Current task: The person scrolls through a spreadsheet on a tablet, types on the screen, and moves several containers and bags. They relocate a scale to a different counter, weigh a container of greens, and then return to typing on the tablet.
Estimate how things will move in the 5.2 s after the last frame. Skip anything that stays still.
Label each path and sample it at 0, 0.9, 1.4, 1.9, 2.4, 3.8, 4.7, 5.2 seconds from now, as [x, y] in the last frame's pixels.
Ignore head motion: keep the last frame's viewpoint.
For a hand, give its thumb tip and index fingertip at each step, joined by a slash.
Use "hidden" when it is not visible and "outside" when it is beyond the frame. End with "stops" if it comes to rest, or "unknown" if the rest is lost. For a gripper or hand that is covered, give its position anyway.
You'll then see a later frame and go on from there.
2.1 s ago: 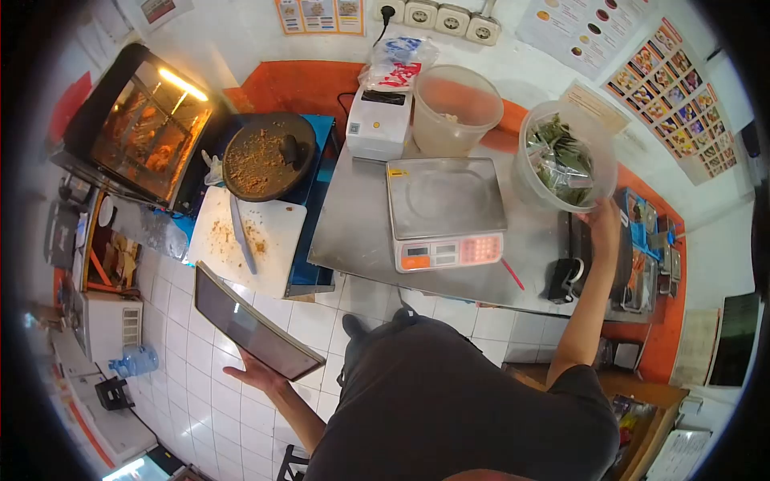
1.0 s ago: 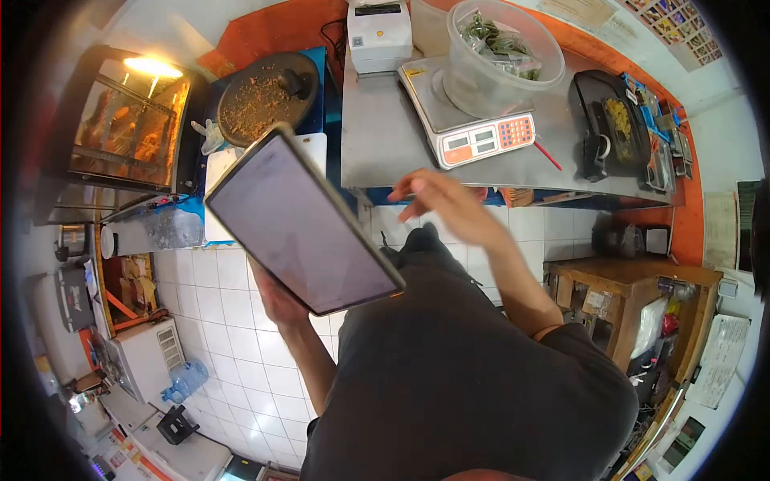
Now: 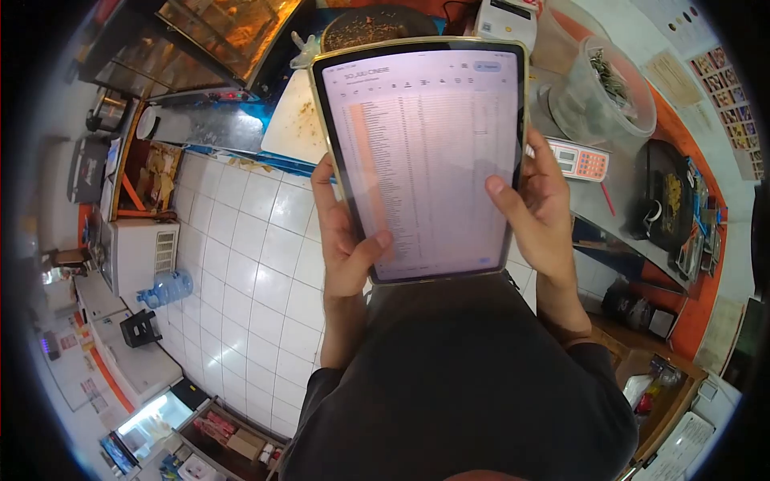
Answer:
tablet in a yellowish case: [427, 162] [430, 169] [435, 163] [472, 159] [584, 157] [639, 181] [634, 186] [624, 194]
left hand: [387, 235]/[333, 153] [394, 248]/[332, 162] [407, 239]/[347, 154] [438, 228]/[382, 145] [557, 216]/[514, 134] [632, 231]/[608, 176] [626, 232]/[595, 175] [618, 245]/[583, 186]
right hand: [491, 184]/[511, 123] [492, 162]/[518, 98] [502, 159]/[522, 96] [542, 164]/[551, 106] [624, 157]/[621, 131] [658, 169]/[650, 151] [648, 242]/[653, 170] [644, 224]/[637, 186]

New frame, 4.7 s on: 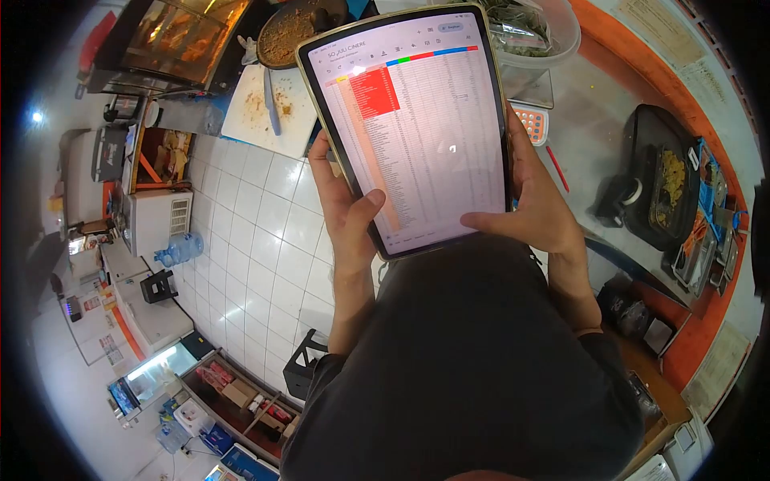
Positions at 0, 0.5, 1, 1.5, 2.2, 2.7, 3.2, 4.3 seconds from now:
tablet in a yellowish case: [411, 130] [401, 145] [318, 190] [261, 227] [233, 236] [226, 237] [223, 239] [232, 246]
left hand: [380, 196]/[330, 130] [372, 213]/[316, 146] [299, 257]/[259, 203] [263, 283]/[228, 234] [248, 278]/[203, 239] [247, 276]/[199, 243] [239, 285]/[196, 249] [240, 291]/[205, 250]
right hand: [474, 216]/[498, 102] [464, 187]/[477, 132] [362, 228]/[372, 168] [313, 258]/[308, 195] [266, 266]/[269, 206] [249, 268]/[257, 212] [247, 265]/[256, 207] [274, 270]/[265, 214]

